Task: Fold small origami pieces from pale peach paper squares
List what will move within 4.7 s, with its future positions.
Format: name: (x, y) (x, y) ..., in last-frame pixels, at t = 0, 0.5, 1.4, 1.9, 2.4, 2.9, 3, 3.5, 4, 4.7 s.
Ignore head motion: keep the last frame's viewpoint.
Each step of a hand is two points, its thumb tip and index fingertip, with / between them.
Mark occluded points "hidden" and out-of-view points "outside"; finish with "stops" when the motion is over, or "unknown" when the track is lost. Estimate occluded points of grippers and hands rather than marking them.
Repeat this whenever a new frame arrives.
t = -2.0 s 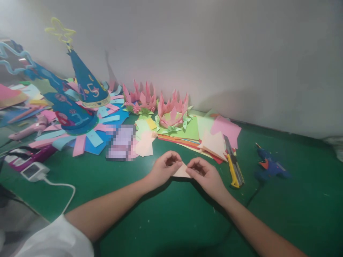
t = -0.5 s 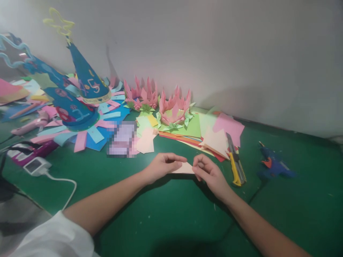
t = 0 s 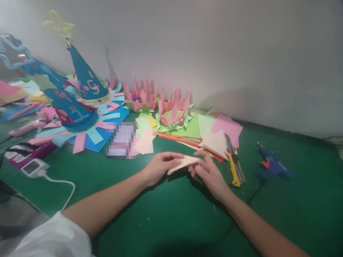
folded pale peach origami paper: (185, 163) (186, 171) (188, 166) (190, 164) (185, 172) (179, 165) (178, 163) (176, 159) stops
left hand: (183, 162)/(182, 160) (188, 169)/(178, 158) (189, 168)/(179, 159) (194, 174)/(184, 161) (181, 161)/(174, 173) (178, 153)/(177, 155) (178, 153)/(173, 150) (176, 154)/(172, 154) stops
right hand: (195, 165)/(193, 158) (185, 173)/(187, 185) (187, 167)/(193, 185) (188, 166)/(195, 183) (184, 179)/(185, 187) (193, 165)/(191, 162) (191, 164)/(190, 163) (182, 161)/(184, 153) (184, 163)/(185, 158) (183, 161)/(183, 157)

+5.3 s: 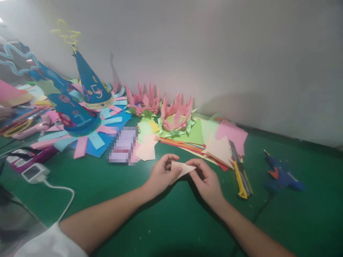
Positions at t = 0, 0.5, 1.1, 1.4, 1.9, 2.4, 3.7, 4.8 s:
left hand: (184, 167)/(177, 158) (185, 165)/(181, 167) (184, 164)/(181, 168) (185, 164)/(181, 168) (184, 164)/(183, 165) (183, 166)/(182, 164) (182, 165)/(183, 160) (184, 165)/(181, 162)
right hand: (190, 168)/(187, 165) (189, 170)/(186, 171) (187, 171)/(185, 171) (186, 171)/(184, 171) (186, 171)/(182, 168) (186, 171)/(180, 165) stops

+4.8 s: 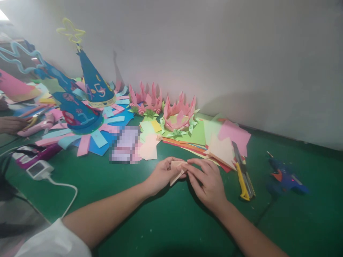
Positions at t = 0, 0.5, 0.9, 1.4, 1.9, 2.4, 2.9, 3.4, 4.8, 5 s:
folded pale peach origami paper: (178, 171) (180, 172) (181, 175) (182, 174) (182, 174) (182, 168) (185, 170) (185, 170) (185, 175) (184, 176)
left hand: (186, 166)/(183, 163) (190, 172)/(182, 168) (191, 174)/(183, 169) (190, 173)/(185, 172) (187, 170)/(184, 173) (184, 163)/(177, 166) (188, 168)/(181, 169) (187, 169)/(181, 169) (187, 171)/(183, 173) (185, 168)/(181, 174)
right hand: (191, 172)/(182, 164) (188, 169)/(189, 169) (189, 167)/(189, 173) (190, 169)/(192, 176) (190, 168)/(192, 173) (187, 172)/(187, 170) (188, 170)/(189, 174) (189, 169)/(190, 174) (189, 169)/(190, 178) (189, 170)/(191, 178)

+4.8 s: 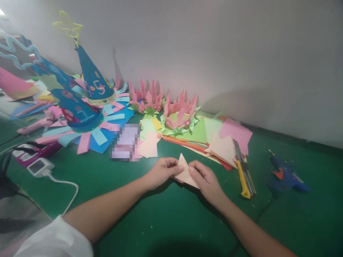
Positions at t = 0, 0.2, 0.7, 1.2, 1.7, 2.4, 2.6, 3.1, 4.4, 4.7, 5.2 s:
folded pale peach origami paper: (185, 173) (185, 174) (181, 179) (181, 161) (180, 159) stops
left hand: (188, 169)/(184, 171) (185, 166)/(181, 172) (187, 166)/(180, 172) (179, 159)/(180, 159) (178, 158)/(176, 158) (178, 158)/(178, 159) (178, 159)/(179, 159) (180, 165)/(181, 162) (180, 165)/(183, 164) (182, 162)/(177, 162) (181, 165)/(180, 162)
right hand: (189, 167)/(190, 176) (190, 168)/(192, 176) (187, 172)/(190, 180) (187, 170)/(190, 161) (190, 167)/(192, 167) (185, 171)/(186, 170) (186, 170)/(185, 168) (186, 172)/(184, 172) stops

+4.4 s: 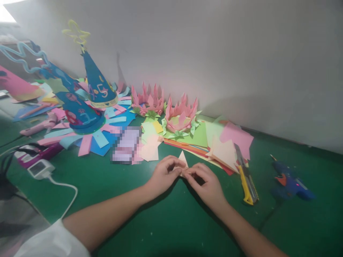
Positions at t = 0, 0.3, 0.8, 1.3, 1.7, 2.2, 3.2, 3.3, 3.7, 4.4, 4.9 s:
left hand: (181, 169)/(184, 168) (184, 165)/(178, 165) (182, 169)/(181, 165) (182, 172)/(184, 165) (183, 173)/(185, 166) (185, 174)/(186, 166) (185, 176)/(186, 166) (184, 176)/(186, 166) (186, 175)/(185, 166) (187, 173)/(184, 167) (187, 172)/(184, 167)

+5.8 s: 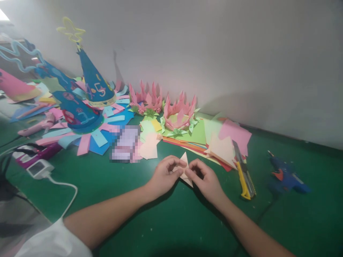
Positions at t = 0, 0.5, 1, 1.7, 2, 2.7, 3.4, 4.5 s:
folded pale peach origami paper: (184, 169) (185, 168) (184, 167) (183, 163) (183, 163) (195, 160) (181, 165) (183, 169)
left hand: (184, 169)/(185, 167) (187, 173)/(188, 165) (188, 175)/(186, 164) (189, 171)/(184, 162) (189, 171)/(184, 163) (188, 167)/(185, 173) (182, 160)/(185, 163) (183, 164)/(184, 165)
right hand: (187, 168)/(190, 173) (190, 166)/(192, 171) (189, 166)/(192, 170) (187, 168)/(189, 179) (186, 169)/(189, 181) (197, 164)/(198, 172) (189, 169)/(187, 164) (192, 169)/(188, 165)

